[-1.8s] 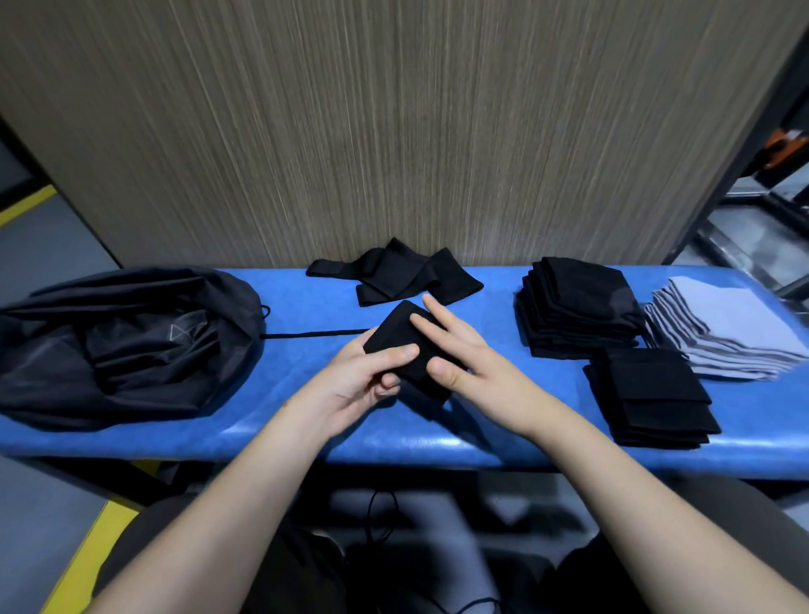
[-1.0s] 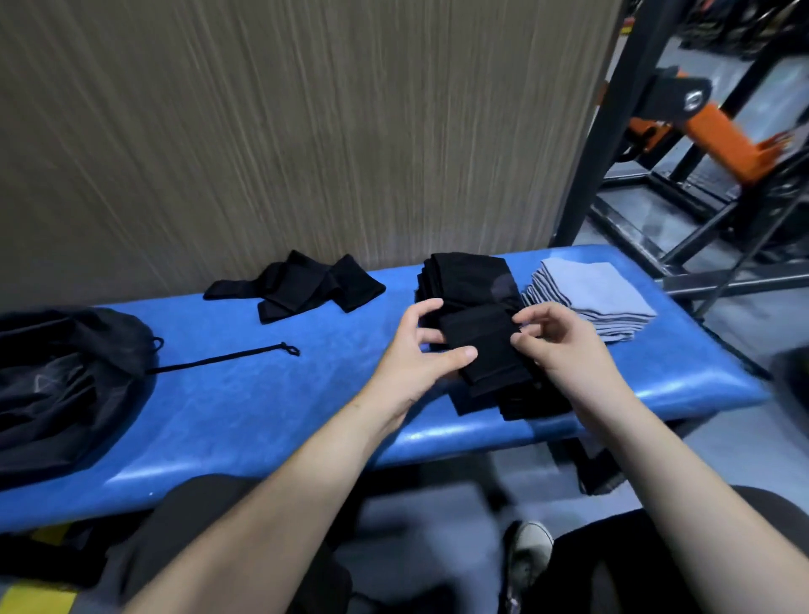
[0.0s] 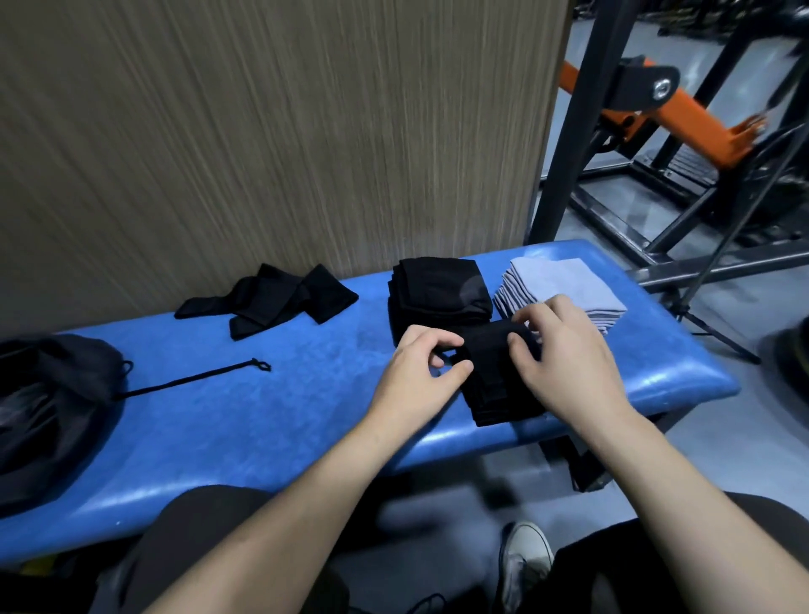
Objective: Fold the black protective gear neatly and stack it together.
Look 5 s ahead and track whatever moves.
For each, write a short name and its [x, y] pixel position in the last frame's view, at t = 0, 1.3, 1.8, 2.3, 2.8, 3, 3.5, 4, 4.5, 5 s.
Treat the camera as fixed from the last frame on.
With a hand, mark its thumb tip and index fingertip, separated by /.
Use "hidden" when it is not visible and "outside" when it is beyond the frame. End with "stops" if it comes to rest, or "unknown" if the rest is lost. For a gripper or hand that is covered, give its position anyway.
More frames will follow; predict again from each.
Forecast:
black wrist wrap: [496, 354] hidden [515, 350] stops
black wrist wrap: [267, 299] [262, 305] [251, 304] [298, 360] [354, 406] [354, 405] [341, 406] [327, 405] [306, 404] [333, 405]
left hand: [462, 363]/[462, 348] [252, 301]/[242, 273] [234, 282]/[232, 270] [261, 368]/[239, 361] [291, 417]/[269, 409] [287, 430]/[278, 394] [288, 436]/[282, 398] [302, 432]/[295, 391] [298, 436]/[306, 384] [304, 432]/[316, 389]
right hand: [510, 336]/[515, 327] [275, 291]/[283, 275] [282, 276]/[268, 267] [335, 317]/[317, 312] [398, 367]/[384, 362] [380, 377]/[397, 349] [374, 410]/[388, 362] [367, 383]/[337, 358] [298, 446]/[304, 408] [361, 392]/[383, 393]

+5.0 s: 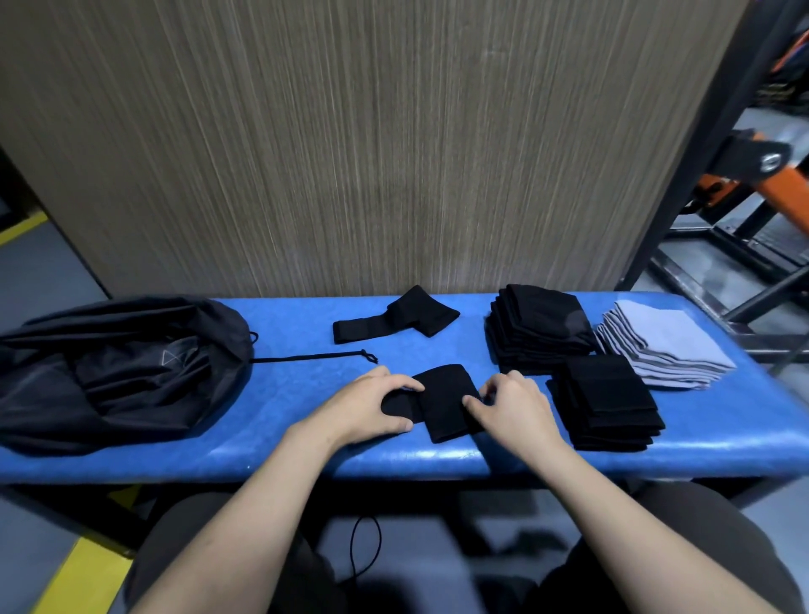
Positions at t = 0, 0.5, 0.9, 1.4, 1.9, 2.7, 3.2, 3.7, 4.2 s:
black wrist wrap: [442, 403] [456, 386] [410, 403] [422, 412] [456, 407] [610, 380] [582, 384] [610, 378] [610, 378]
left hand: [411, 422]/[424, 385] [411, 406]/[405, 368] [392, 360]/[398, 373] [398, 402]/[430, 381] [455, 401]/[460, 370] [567, 390]/[597, 380] [557, 394]/[577, 372] [424, 341]/[418, 330] [379, 319]/[371, 305]
right hand: [465, 396]/[484, 401] [483, 378]/[490, 366] [408, 443]/[406, 408] [437, 410]/[447, 381] [481, 400]/[477, 369] [650, 382]/[643, 361] [597, 388]/[622, 381] [455, 347]/[468, 340] [424, 311]/[436, 297]

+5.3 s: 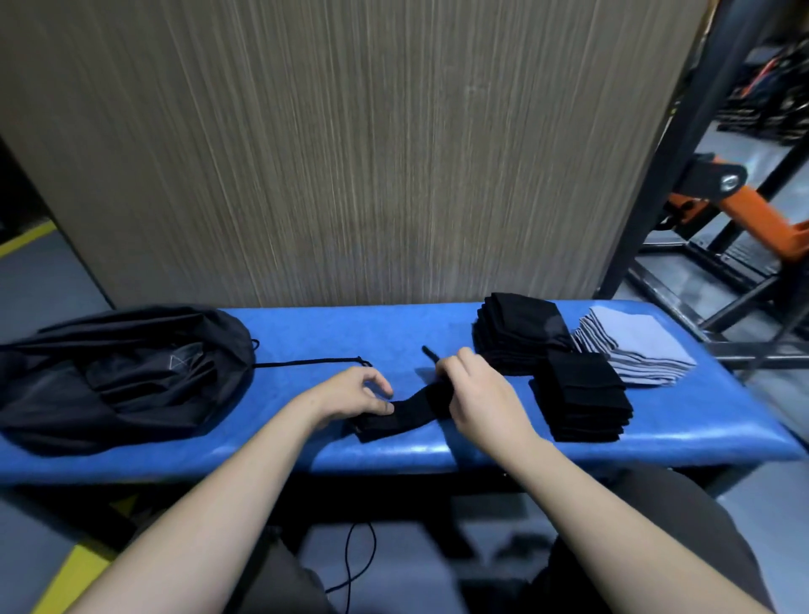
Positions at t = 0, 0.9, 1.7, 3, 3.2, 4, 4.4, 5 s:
black wrist wrap: [421, 406] [412, 407] [420, 397] [391, 412] [399, 404] [592, 368] stops
left hand: [391, 411]/[388, 399] [380, 412]/[372, 393] [386, 418]/[381, 392] [374, 421]/[379, 389] [375, 413]/[386, 381] [573, 361]/[572, 335] [563, 369]/[561, 351] [590, 378]/[572, 356]
right hand: [469, 393]/[449, 376] [431, 408]/[452, 396] [446, 398]/[437, 369] [408, 408]/[416, 382] [418, 406]/[418, 378] [615, 374]/[615, 354] [607, 377]/[607, 361] [596, 374]/[598, 362]

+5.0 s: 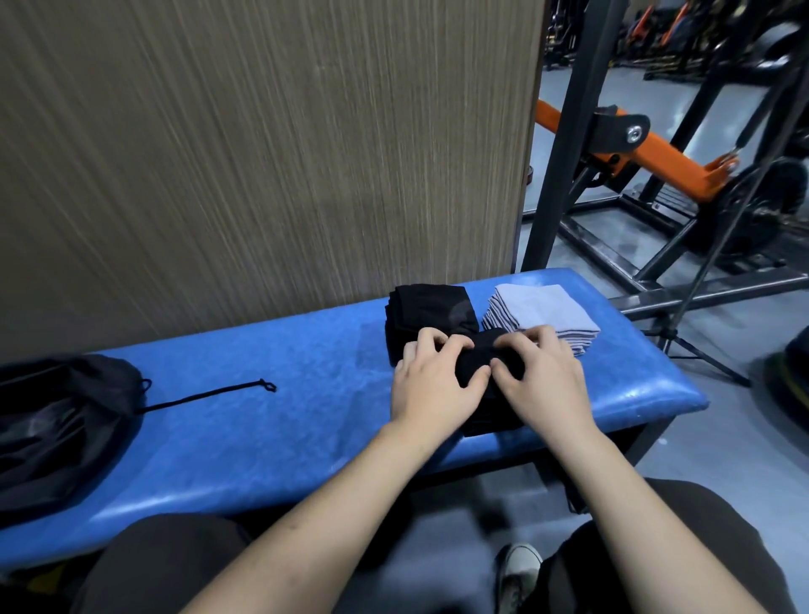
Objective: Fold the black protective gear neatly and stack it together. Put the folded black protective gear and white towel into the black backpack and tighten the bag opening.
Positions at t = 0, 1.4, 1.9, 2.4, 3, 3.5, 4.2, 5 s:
stack of folded black wrist wraps: [489, 390] [468, 394] [406, 402] [244, 408] outside outside [57, 426] [24, 432]
left hand: [486, 367]/[470, 345] [470, 380]/[445, 365] [399, 387]/[380, 347] [232, 393]/[215, 347] outside outside [44, 418]/[36, 400] outside
right hand: [494, 361]/[497, 347] [477, 370]/[491, 345] [405, 376]/[418, 348] [246, 379]/[256, 347] outside outside/[10, 370] [60, 409]/[72, 372] outside/[23, 389]

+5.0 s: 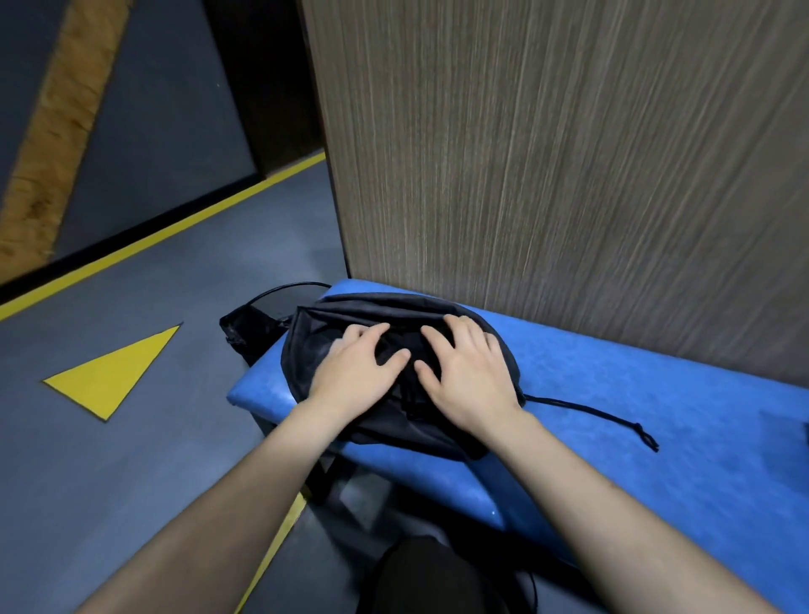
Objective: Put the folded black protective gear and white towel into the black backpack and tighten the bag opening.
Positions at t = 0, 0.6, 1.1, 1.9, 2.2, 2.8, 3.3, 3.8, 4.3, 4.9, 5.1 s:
stack of folded black wrist wraps: [423, 367] [433, 379] [447, 374] [461, 372] [465, 373] [483, 372] [483, 372] [480, 373] [483, 370] stops
stack of larger black protective sleeves: outside outside outside outside outside outside outside outside outside outside [805, 453]
left hand: [405, 348]/[386, 318] [343, 380]/[320, 340] [305, 392]/[299, 368] [341, 370]/[331, 338] [369, 387]/[375, 356] [371, 417]/[366, 370] [373, 420]/[366, 372] [376, 404]/[365, 363] [686, 430]/[658, 364] outside outside
right hand: [420, 359]/[429, 327] [395, 393]/[398, 346] [418, 393]/[425, 357] [419, 390]/[426, 355] [425, 393]/[430, 361] [445, 394]/[453, 367] [449, 391]/[444, 368] [430, 393]/[432, 353] [678, 412]/[673, 354] outside outside

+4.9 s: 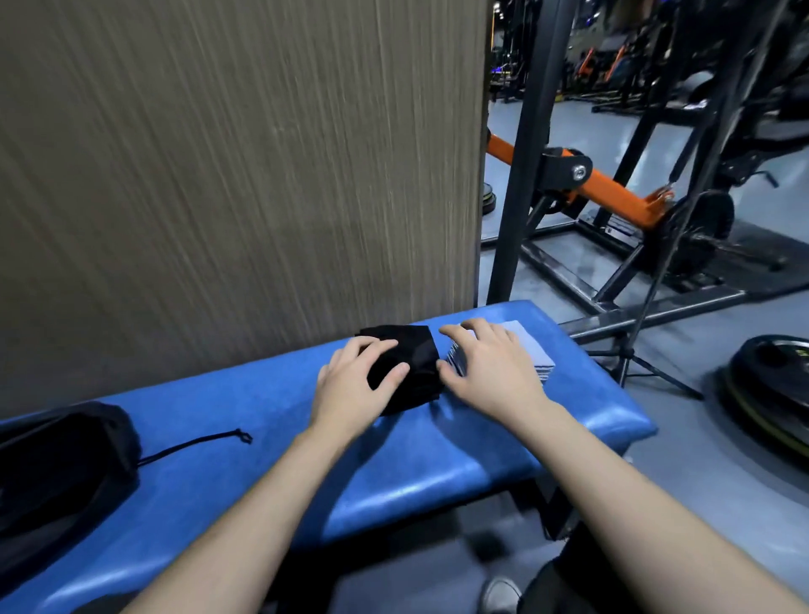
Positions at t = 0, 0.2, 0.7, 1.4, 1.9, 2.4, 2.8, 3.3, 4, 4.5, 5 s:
stack of larger black protective sleeves: [402, 367] [393, 370] [396, 380] [320, 434] [197, 445] outside [24, 449] [4, 472] [19, 497] [17, 509] [27, 501]
left hand: [399, 362]/[394, 341] [382, 349]/[376, 332] [378, 356]/[354, 342] [293, 424]/[273, 404] [105, 462]/[87, 426] outside outside outside outside outside outside
right hand: [437, 360]/[443, 329] [407, 354]/[411, 324] [399, 362]/[407, 338] [305, 432]/[314, 398] [130, 464]/[142, 417] outside outside outside outside outside outside

